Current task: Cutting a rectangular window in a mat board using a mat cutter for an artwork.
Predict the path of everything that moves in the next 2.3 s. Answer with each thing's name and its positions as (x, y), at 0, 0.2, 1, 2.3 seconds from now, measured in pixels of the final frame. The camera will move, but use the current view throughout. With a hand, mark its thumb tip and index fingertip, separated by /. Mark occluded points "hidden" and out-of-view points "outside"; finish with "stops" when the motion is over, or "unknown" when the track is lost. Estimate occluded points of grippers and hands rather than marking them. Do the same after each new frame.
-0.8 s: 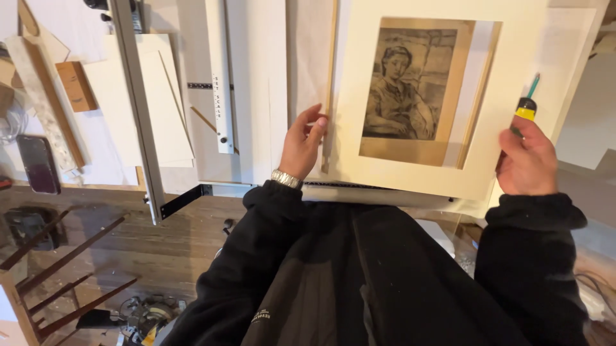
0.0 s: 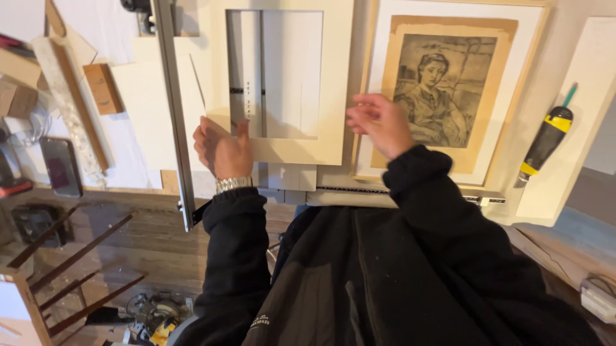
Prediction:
portrait print on tan paper: (438, 93) (438, 93) (428, 91) (272, 74)
left hand: (245, 121)/(201, 120) (293, 130)/(257, 107) (378, 153)/(379, 129) (257, 139)/(239, 130)
right hand: (359, 112)/(358, 100) (454, 120)/(458, 112) (478, 122)/(485, 118) (358, 51)/(360, 43)

